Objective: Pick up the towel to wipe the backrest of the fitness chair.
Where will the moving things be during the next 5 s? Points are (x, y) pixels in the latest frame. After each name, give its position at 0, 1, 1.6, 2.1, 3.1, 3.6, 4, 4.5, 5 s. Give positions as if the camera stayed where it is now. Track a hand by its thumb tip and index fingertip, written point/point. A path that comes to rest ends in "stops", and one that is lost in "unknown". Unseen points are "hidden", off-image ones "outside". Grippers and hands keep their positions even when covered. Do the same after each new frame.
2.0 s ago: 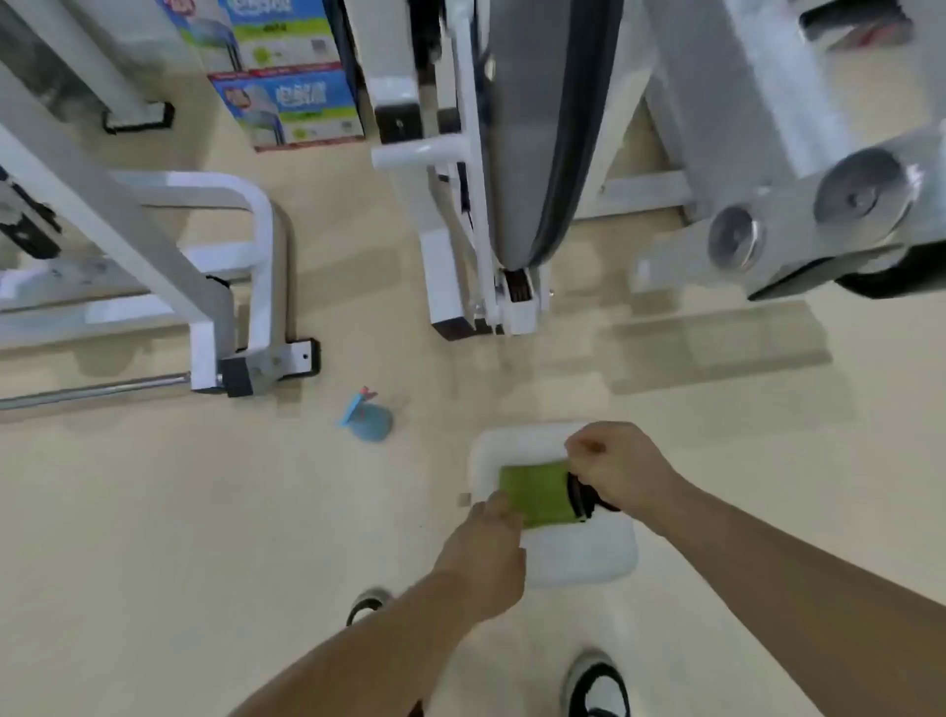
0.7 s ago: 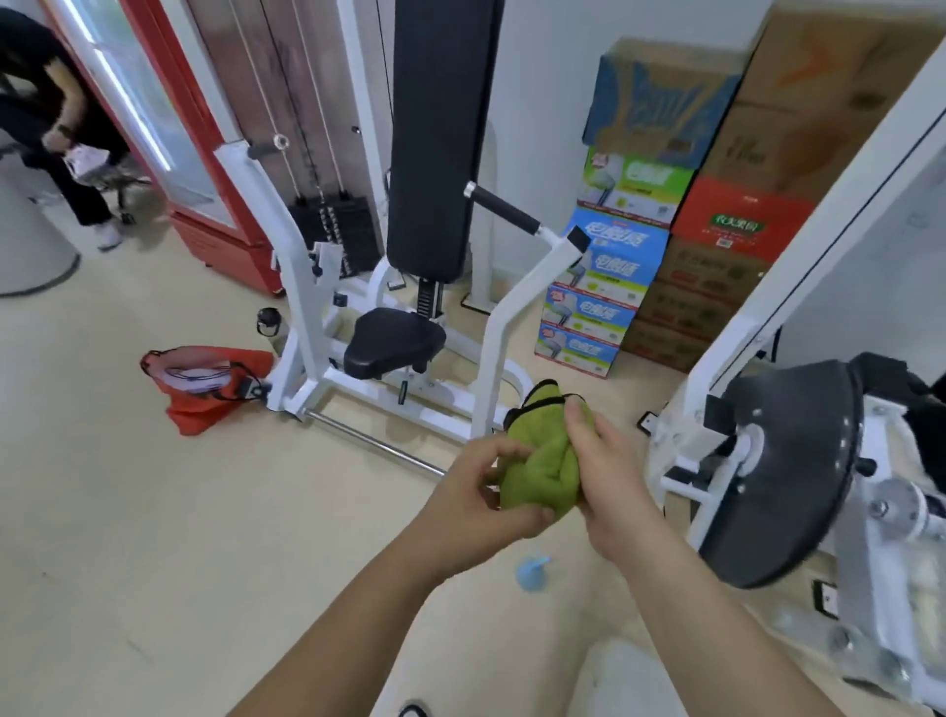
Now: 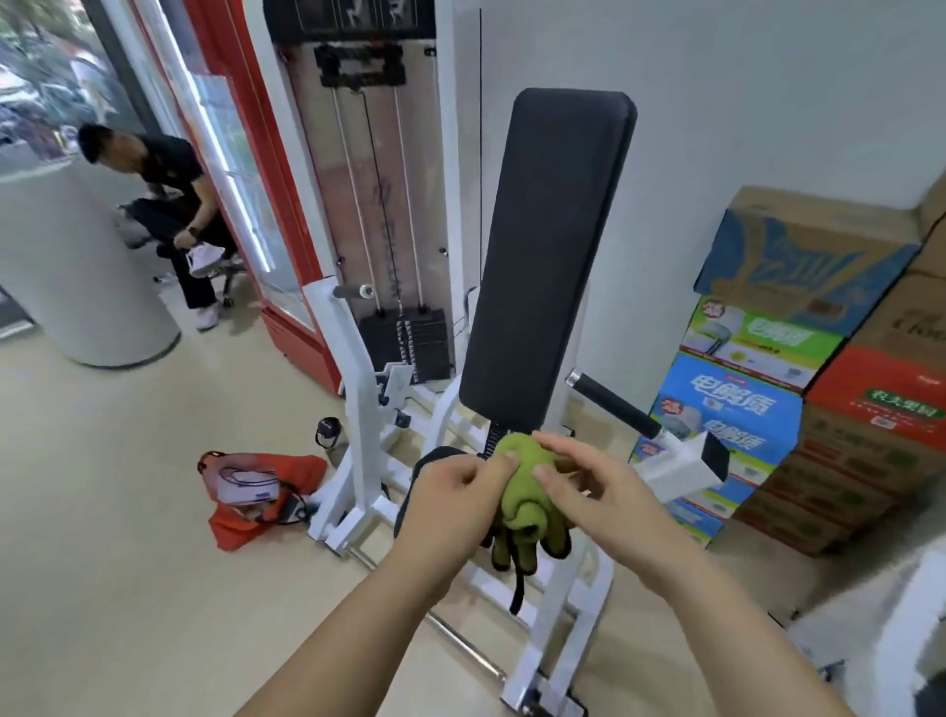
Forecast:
green towel with black trim: (525, 500) (496, 186) (533, 84) (582, 107) (631, 78) (534, 120) (535, 102) (550, 96) (596, 186)
left hand: (513, 450)/(492, 508) (506, 190)/(496, 154) (534, 94)/(527, 65) (564, 124)/(574, 84) (625, 82)/(624, 74) (529, 139)/(522, 112) (522, 120)/(523, 90) (540, 118)/(542, 82) (570, 201)/(600, 180)
right hand: (533, 467)/(524, 444) (510, 162)/(493, 175) (617, 93)/(626, 83) (622, 98)/(624, 85) (622, 113)/(621, 113) (621, 97)/(631, 87) (620, 97)/(631, 88) (618, 97)/(626, 90) (625, 104)/(633, 97)

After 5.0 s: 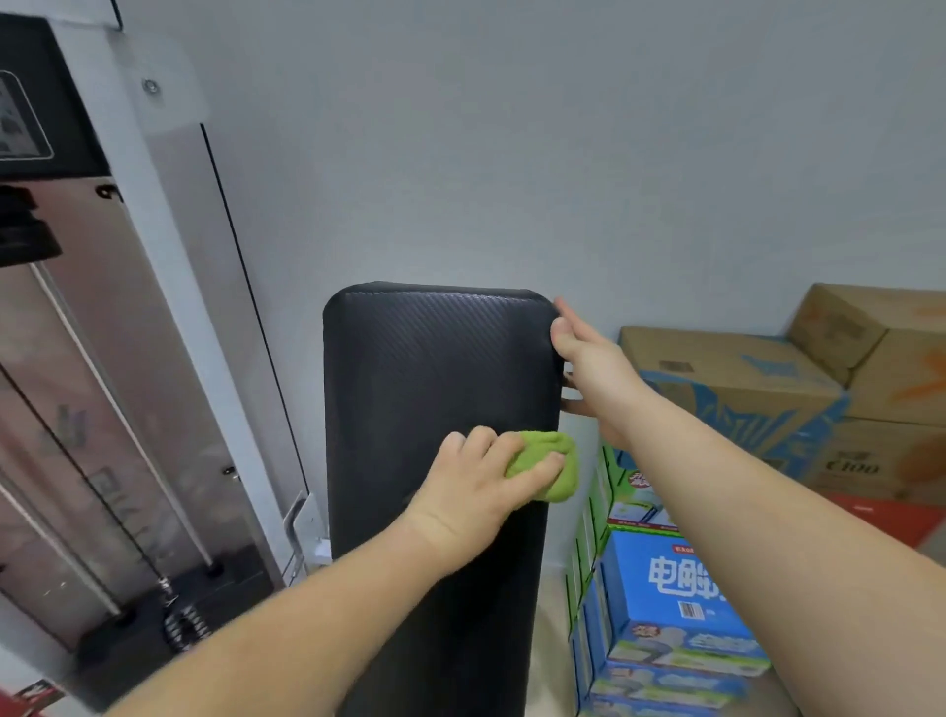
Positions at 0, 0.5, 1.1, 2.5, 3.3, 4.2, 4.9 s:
green towel with black trim: (542, 463) (545, 435) (397, 432) (533, 568) (614, 470) (571, 501) (575, 478)
left hand: (497, 490)/(550, 456) (509, 467)/(548, 425) (374, 476)/(391, 418) (493, 598)/(541, 562) (532, 425)/(549, 373) (542, 376)/(538, 289) (529, 475)/(527, 362)
right hand: (558, 322)/(556, 300) (588, 386)/(567, 387) (517, 473)/(551, 451) (595, 558)/(580, 552) (619, 438)/(619, 429) (567, 472)/(564, 472) (572, 462)/(572, 464)

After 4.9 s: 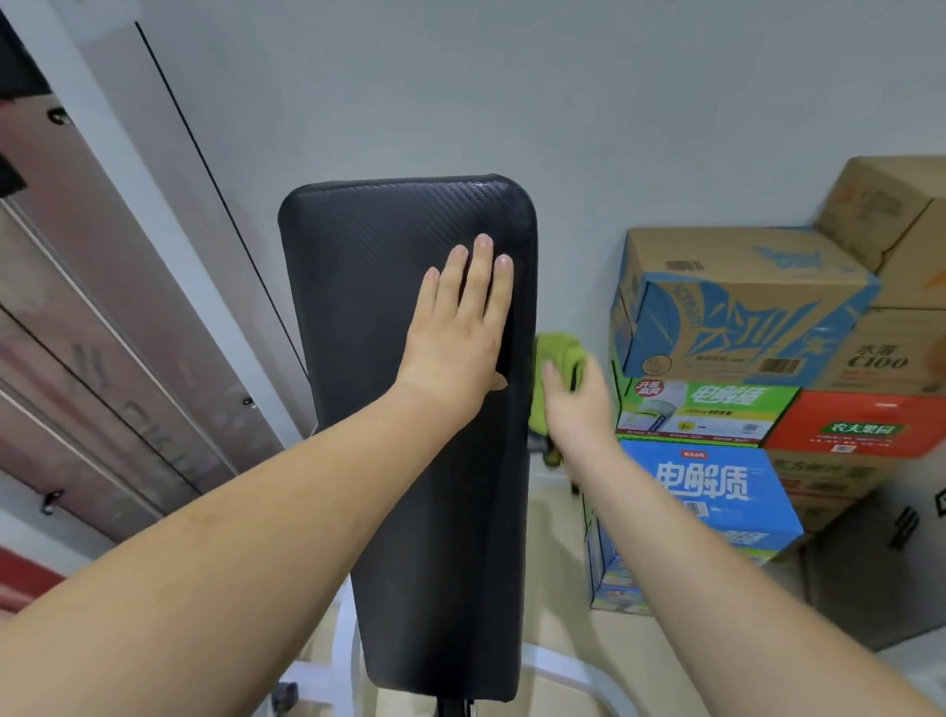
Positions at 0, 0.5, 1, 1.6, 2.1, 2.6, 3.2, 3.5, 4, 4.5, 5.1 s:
green towel with black trim: (556, 377) (541, 554) (393, 473) (200, 207) (300, 356) (296, 298) (298, 322) (332, 463) (317, 527) (341, 334) (395, 534)
left hand: (507, 376)/(494, 254) (508, 430)/(502, 330) (414, 492)/(403, 407) (203, 206)/(209, 202) (297, 363)/(289, 337) (301, 326)/(278, 293) (296, 347)/(286, 310) (321, 480)/(335, 457) (307, 544)/(316, 528) (340, 389)/(341, 338) (413, 558)/(409, 533)
right hand: (552, 361)/(554, 363) (535, 538)/(539, 525) (397, 435)/(371, 444) (307, 249)/(319, 165) (324, 248)/(335, 171) (322, 244)/(332, 165) (349, 403)/(341, 320) (367, 414)/(349, 328) (366, 412)/(349, 331) (453, 484)/(501, 428) (487, 512)/(531, 486)

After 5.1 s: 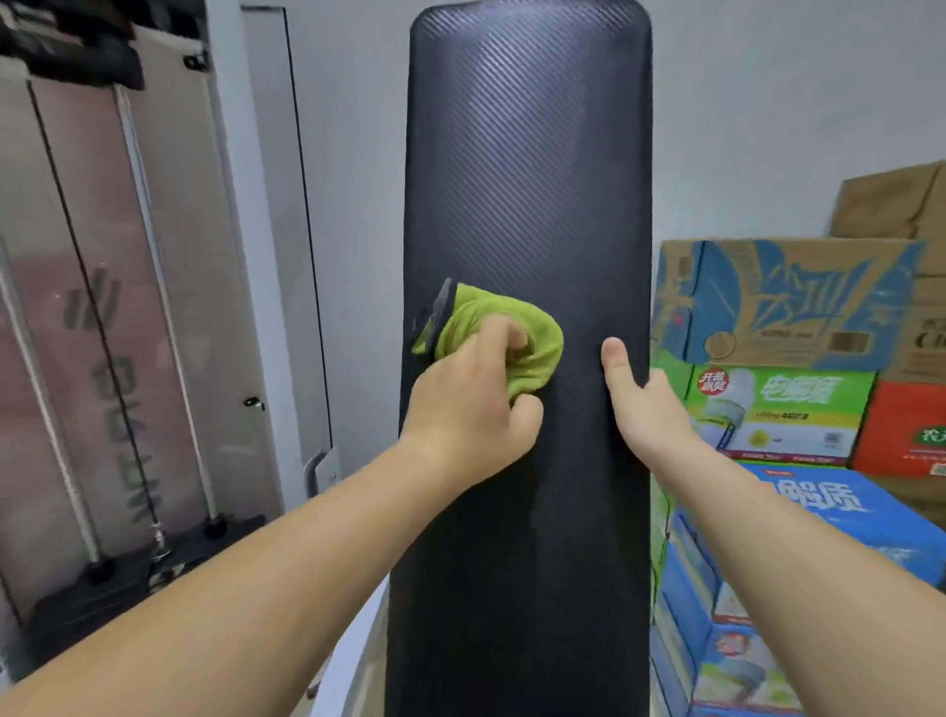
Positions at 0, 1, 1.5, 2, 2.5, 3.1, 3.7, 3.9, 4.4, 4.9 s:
green towel with black trim: (500, 339) (513, 436) (493, 410) (657, 517) outside outside (579, 714) (636, 662) (446, 582) (398, 307)
left hand: (518, 384)/(520, 335) (470, 435)/(522, 416) (460, 433)/(501, 380) (608, 532)/(666, 495) outside outside outside/(584, 687) (615, 700)/(640, 648) (439, 636)/(439, 560) (387, 320)/(376, 263)
right hand: (612, 333)/(640, 367) (621, 343)/(651, 364) (649, 434)/(608, 446) (692, 532)/(661, 539) (685, 601)/(648, 624) (583, 615)/(668, 551) (650, 656)/(621, 655) (681, 662)/(642, 668) (546, 578)/(545, 540) (420, 446)/(434, 374)

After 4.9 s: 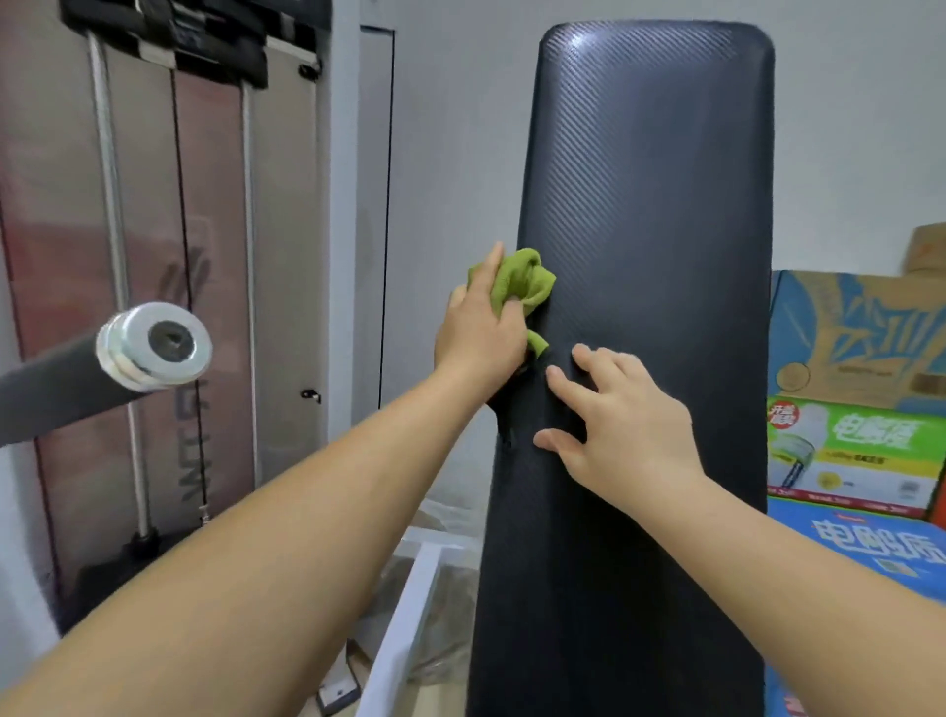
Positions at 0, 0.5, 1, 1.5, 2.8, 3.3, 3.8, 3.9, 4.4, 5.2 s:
green towel with black trim: (517, 290) (477, 582) outside (704, 678) (787, 495) (770, 662) outside outside outside outside
left hand: (508, 300)/(500, 247) (461, 559)/(475, 537) (457, 698)/(449, 667) (670, 592)/(680, 608) (719, 455)/(730, 380) (662, 658)/(683, 601) outside outside outside outside
right hand: (535, 425)/(549, 357) (546, 455)/(555, 388) (552, 642)/(554, 625) (679, 657)/(658, 626) (796, 455)/(779, 463) (782, 647)/(784, 632) outside outside outside outside

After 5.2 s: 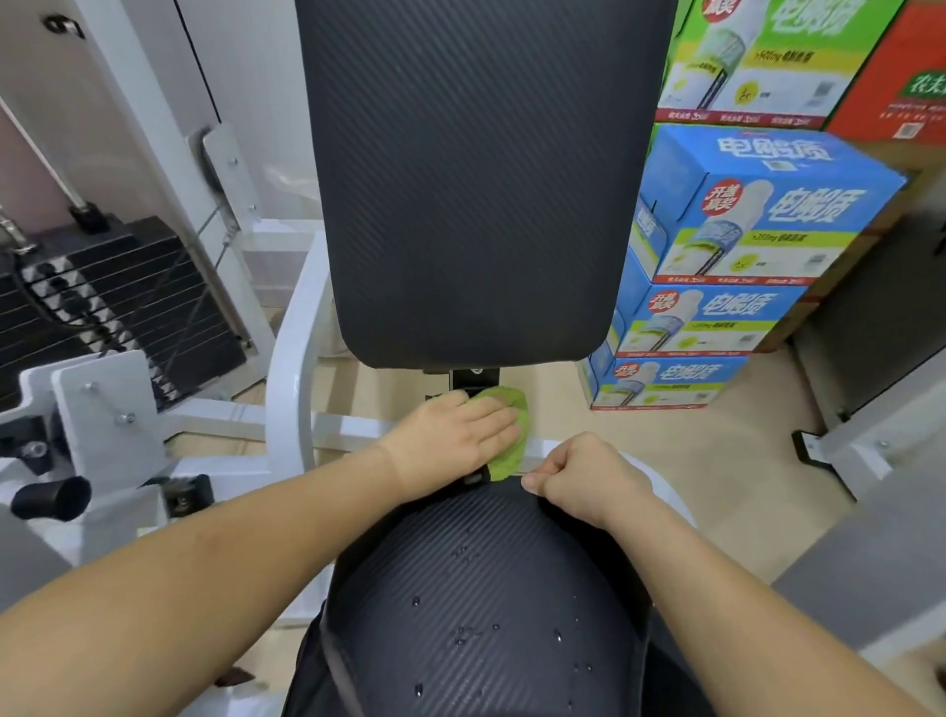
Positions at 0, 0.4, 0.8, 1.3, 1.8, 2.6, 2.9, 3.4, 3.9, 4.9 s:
green towel with black trim: (501, 430) (460, 441) (500, 422) (485, 433) (513, 611) (486, 509) outside outside (598, 670) outside
left hand: (480, 434)/(507, 421) (413, 449)/(433, 438) (463, 423)/(493, 409) (445, 456)/(466, 417) (496, 639)/(526, 567) (467, 534)/(473, 478) outside/(497, 660) outside (573, 690)/(594, 619) outside
right hand: (519, 479)/(537, 488) (526, 481)/(539, 486) (523, 478)/(541, 482) (523, 480)/(541, 483) (555, 486)/(556, 464) (574, 493)/(569, 482) (605, 532)/(601, 544) (623, 550)/(618, 583) (627, 553)/(623, 581) (596, 606)/(582, 600)

